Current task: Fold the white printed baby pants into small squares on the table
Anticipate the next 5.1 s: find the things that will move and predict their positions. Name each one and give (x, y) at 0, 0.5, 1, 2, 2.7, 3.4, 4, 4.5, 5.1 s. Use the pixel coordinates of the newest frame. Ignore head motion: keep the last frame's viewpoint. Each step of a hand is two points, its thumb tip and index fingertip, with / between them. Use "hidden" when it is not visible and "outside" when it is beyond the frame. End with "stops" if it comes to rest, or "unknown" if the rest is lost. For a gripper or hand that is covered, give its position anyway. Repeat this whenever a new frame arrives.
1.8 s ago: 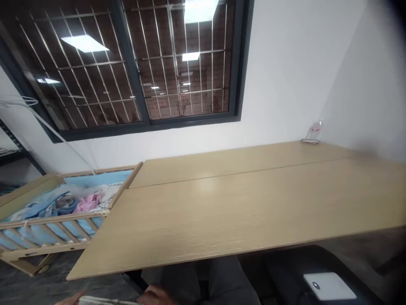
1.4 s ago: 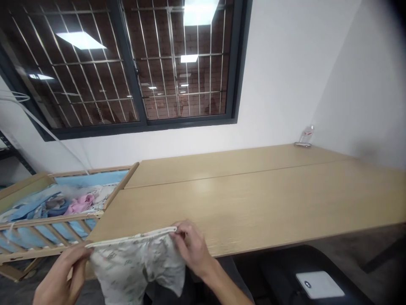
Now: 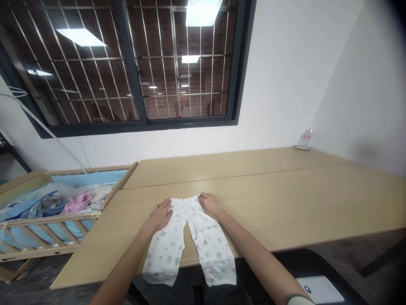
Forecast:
white printed baby pants: (188, 225) (187, 212) (187, 211) (184, 211) (171, 220) (169, 224) (168, 218) stops
left hand: (171, 209)/(172, 201) (173, 197)/(172, 190) (180, 193)/(180, 189) (223, 240)/(224, 244) (161, 247)/(159, 265) (150, 257)/(150, 273) (174, 276)/(173, 258) (172, 275)/(176, 250) (172, 277)/(176, 252)
right hand: (201, 201)/(199, 202) (200, 191)/(195, 189) unknown

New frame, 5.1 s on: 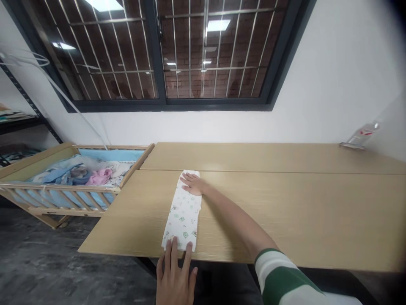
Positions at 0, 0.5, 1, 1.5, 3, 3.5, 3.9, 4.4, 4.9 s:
white printed baby pants: (184, 208) (183, 209) (185, 208) (189, 215) (192, 198) (193, 197) (192, 197) (192, 197) (192, 200)
left hand: (186, 264)/(191, 242) (186, 261)/(189, 241) (171, 252)/(177, 240) (173, 261)/(184, 255) (184, 181)/(185, 182) (199, 222)/(193, 209) (201, 230)/(196, 216) stops
right hand: (182, 186)/(180, 178) (184, 187)/(180, 177) (183, 256)/(180, 249) (202, 260)/(193, 255) (197, 180)/(194, 181) (199, 181)/(195, 181) (178, 213)/(168, 201) (181, 211)/(173, 201) (184, 190)/(179, 180)

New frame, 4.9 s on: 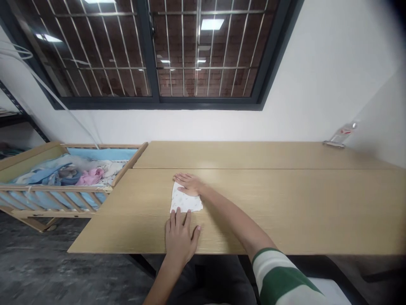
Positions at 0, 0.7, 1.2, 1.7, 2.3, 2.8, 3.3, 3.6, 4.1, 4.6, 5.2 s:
white printed baby pants: (186, 197) (186, 195) (186, 194) (191, 197) (192, 193) (192, 192) (190, 191) (189, 192) (192, 192) (193, 186) (196, 200)
left hand: (195, 225)/(190, 210) (178, 220)/(181, 212) (175, 211)/(179, 211) (178, 203)/(180, 202) (179, 184)/(181, 185) (191, 192)/(191, 179) (193, 195)/(188, 182) (188, 193)/(181, 181) (192, 202)/(189, 186) (184, 190)/(187, 184) (191, 205)/(183, 201)
right hand: (178, 188)/(173, 178) (187, 183)/(185, 175) (199, 209)/(195, 207) (203, 201)/(200, 201) (201, 183)/(200, 186) (192, 193)/(188, 181) (191, 195)/(191, 183) (194, 193)/(197, 182) (195, 203)/(195, 186) (202, 186)/(200, 179) (195, 187)/(199, 181)

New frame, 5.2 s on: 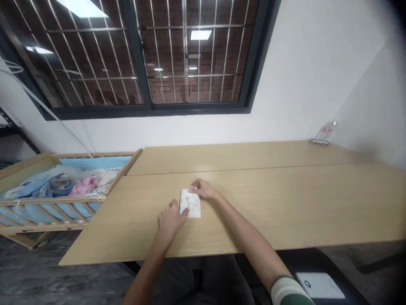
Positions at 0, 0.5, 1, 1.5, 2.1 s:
left hand: (185, 208)/(177, 205) (202, 224)/(193, 210) (201, 224)/(193, 210) (199, 224)/(193, 208) (193, 219)/(186, 206)
right hand: (189, 191)/(192, 185) (183, 213)/(173, 202) (186, 209)/(178, 200) (188, 198)/(183, 189) (190, 196)/(188, 184)

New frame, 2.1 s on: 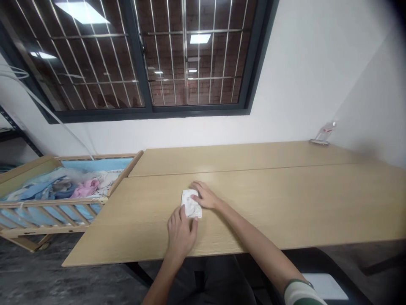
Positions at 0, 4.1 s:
white printed baby pants: (192, 204) (165, 246)
left hand: (195, 219)/(187, 206) (114, 229)/(117, 218)
right hand: (191, 196)/(189, 184) (207, 219)/(201, 210)

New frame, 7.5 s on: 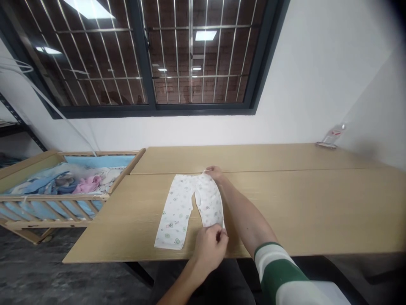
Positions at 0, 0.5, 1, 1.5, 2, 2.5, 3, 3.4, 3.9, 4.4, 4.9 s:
white printed baby pants: (191, 204) (179, 212) (177, 215) (176, 215) (177, 213) (177, 209) (176, 211) (176, 212) (177, 213) (176, 210) (183, 217)
left hand: (222, 232)/(223, 243) (174, 236)/(172, 253) (159, 240)/(156, 256) (156, 247)/(155, 259) (171, 252)/(172, 239) (174, 265)/(175, 252) (172, 264)/(178, 245) (172, 264)/(179, 245) (173, 262)/(179, 245) (170, 258)/(174, 243) (167, 263)/(179, 257)

